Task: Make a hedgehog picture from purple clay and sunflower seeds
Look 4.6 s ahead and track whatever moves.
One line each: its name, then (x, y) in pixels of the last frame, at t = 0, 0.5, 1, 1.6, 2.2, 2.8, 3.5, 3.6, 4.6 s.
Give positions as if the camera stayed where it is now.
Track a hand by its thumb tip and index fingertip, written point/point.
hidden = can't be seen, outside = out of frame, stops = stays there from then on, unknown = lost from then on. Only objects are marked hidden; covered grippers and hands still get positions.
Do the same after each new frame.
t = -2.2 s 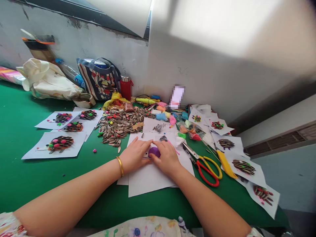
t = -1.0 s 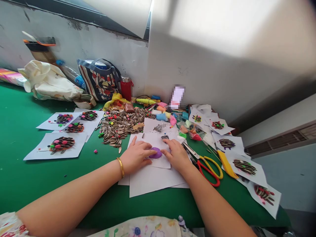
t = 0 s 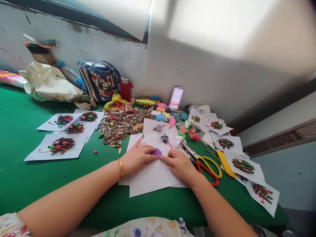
left hand: (153, 160)/(160, 160) (153, 160)/(160, 160) (153, 160)/(160, 160) (152, 160)/(159, 160) (152, 160)/(160, 159) (151, 161)/(158, 155) (150, 162)/(156, 152) (150, 162)/(156, 153) (151, 162)/(154, 148)
right hand: (169, 162)/(159, 157) (169, 160)/(160, 155) (168, 159)/(159, 153) (168, 157)/(159, 149) (165, 157)/(157, 150) (165, 153)/(157, 148) (162, 155)/(155, 148) (162, 155)/(155, 147) (157, 155)/(152, 151)

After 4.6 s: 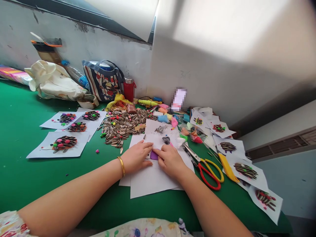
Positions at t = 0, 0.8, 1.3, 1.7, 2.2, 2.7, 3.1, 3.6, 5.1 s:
right hand: (159, 157)/(153, 152) (158, 158)/(151, 152) (157, 158)/(151, 154) (158, 158)/(151, 155) (157, 157)/(151, 152) (158, 156)/(152, 150) (157, 157)/(150, 152) (158, 160)/(151, 156) (161, 157)/(165, 157)

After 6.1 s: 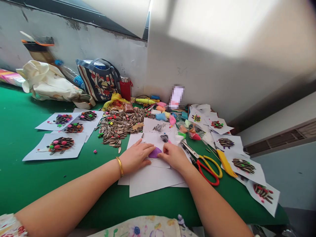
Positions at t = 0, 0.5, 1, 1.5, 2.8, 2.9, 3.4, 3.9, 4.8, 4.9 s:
purple clay piece: (155, 153) (156, 153) (156, 153) (154, 153) (154, 153) (154, 153) (154, 153) (148, 159) stops
white card with hedgehog outline: (156, 157) (156, 157) (156, 157) (155, 155) (153, 155) (153, 155) (154, 155) (147, 162) stops
left hand: (151, 161)/(157, 150) (150, 161)/(159, 154) (151, 161)/(160, 156) (151, 161)/(155, 147) (144, 139)/(144, 140) (145, 139)/(144, 141) (148, 142)/(147, 143) (151, 144)/(149, 147) (146, 150)/(146, 148) (146, 151)/(146, 149)
right hand: (159, 155)/(165, 154) (160, 154)/(165, 154) (159, 152)/(164, 154) (167, 148)/(165, 145) (167, 146)/(166, 146) (167, 146)/(167, 146) (167, 146)/(165, 146) (154, 146)/(151, 143) (160, 152)/(158, 153) (160, 151)/(158, 152)

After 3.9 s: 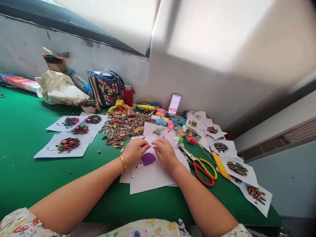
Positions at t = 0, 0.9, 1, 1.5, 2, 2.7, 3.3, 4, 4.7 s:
purple clay piece: (148, 159) (143, 165) stops
white card with hedgehog outline: (147, 160) (148, 163) (148, 163) (148, 163) (148, 163) (141, 169) (139, 172) (139, 174) (144, 169)
left hand: (151, 145)/(149, 148) (146, 151)/(146, 150) (146, 152)/(146, 151) (146, 153)/(146, 151) (147, 152)/(147, 151) (150, 152)/(150, 153) (151, 158)/(151, 156) (149, 164)/(147, 162) (157, 156)/(154, 153)
right hand: (154, 147)/(151, 144) (159, 154)/(157, 154) (159, 153)/(157, 154) (159, 150)/(157, 150) (160, 149)/(159, 150) (154, 151)/(154, 151) (155, 155)/(155, 155) (158, 154)/(158, 153) (154, 152)/(156, 154)

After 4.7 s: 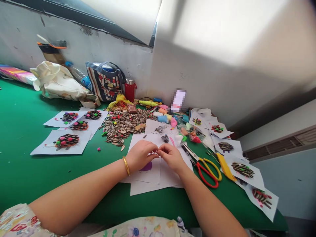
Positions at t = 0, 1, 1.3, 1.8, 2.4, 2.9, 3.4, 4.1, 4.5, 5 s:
purple clay piece: (146, 166) (146, 166) (146, 166) (146, 166) (146, 166) (146, 166) (146, 166) (150, 156) stops
white card with hedgehog outline: (145, 169) (145, 169) (145, 169) (145, 169) (145, 169) (145, 169) (143, 167) (150, 159) stops
small translucent white plastic piece: (157, 152) (166, 146) (162, 149) (159, 150) (158, 151) (157, 154) hidden hidden hidden hidden
small clear bag of googly eyes: (159, 130) (159, 130) (159, 130) (159, 130) (159, 130) (159, 130) (159, 130) (157, 130) (158, 133) (156, 144)
left hand: (159, 155)/(156, 153) (155, 147)/(155, 147) (155, 150)/(157, 151) (153, 147)/(155, 147) (157, 151)/(157, 148) (155, 149)/(157, 144) (149, 153)/(148, 149) (148, 147)/(147, 145) (148, 140)/(148, 136) (152, 143)/(149, 139)
right hand: (156, 151)/(159, 153) (171, 145)/(167, 141) (164, 148)/(160, 147) (162, 148)/(157, 149) (160, 149)/(156, 151) (157, 150)/(154, 152) (181, 144)/(175, 136) (158, 131)/(160, 128) (158, 139)/(160, 135) (155, 153)/(157, 140)

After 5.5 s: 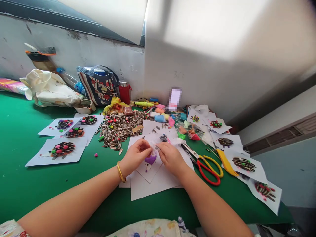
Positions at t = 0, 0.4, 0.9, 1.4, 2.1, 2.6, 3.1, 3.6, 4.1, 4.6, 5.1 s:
small clear bag of googly eyes: (155, 149) (155, 149) (155, 149) (154, 152) (154, 151) (161, 146) (166, 140) (165, 136) stops
left hand: (154, 149)/(149, 148) (152, 152)/(148, 148) (146, 147)/(152, 145) (151, 153)/(149, 156) (149, 152)/(150, 155) (149, 147)/(149, 149) (150, 144)/(150, 147) (152, 146)/(149, 147) (154, 149)/(151, 150) (154, 149)/(151, 154) (146, 147)/(152, 145)
right hand: (160, 151)/(153, 145) (158, 152)/(154, 142) (158, 152)/(155, 147) (155, 155)/(152, 150) (157, 154)/(153, 150) (161, 148)/(161, 146) (164, 145)/(168, 141) (163, 146)/(160, 139) (155, 153)/(152, 148) (153, 156)/(151, 147) (162, 146)/(160, 144)

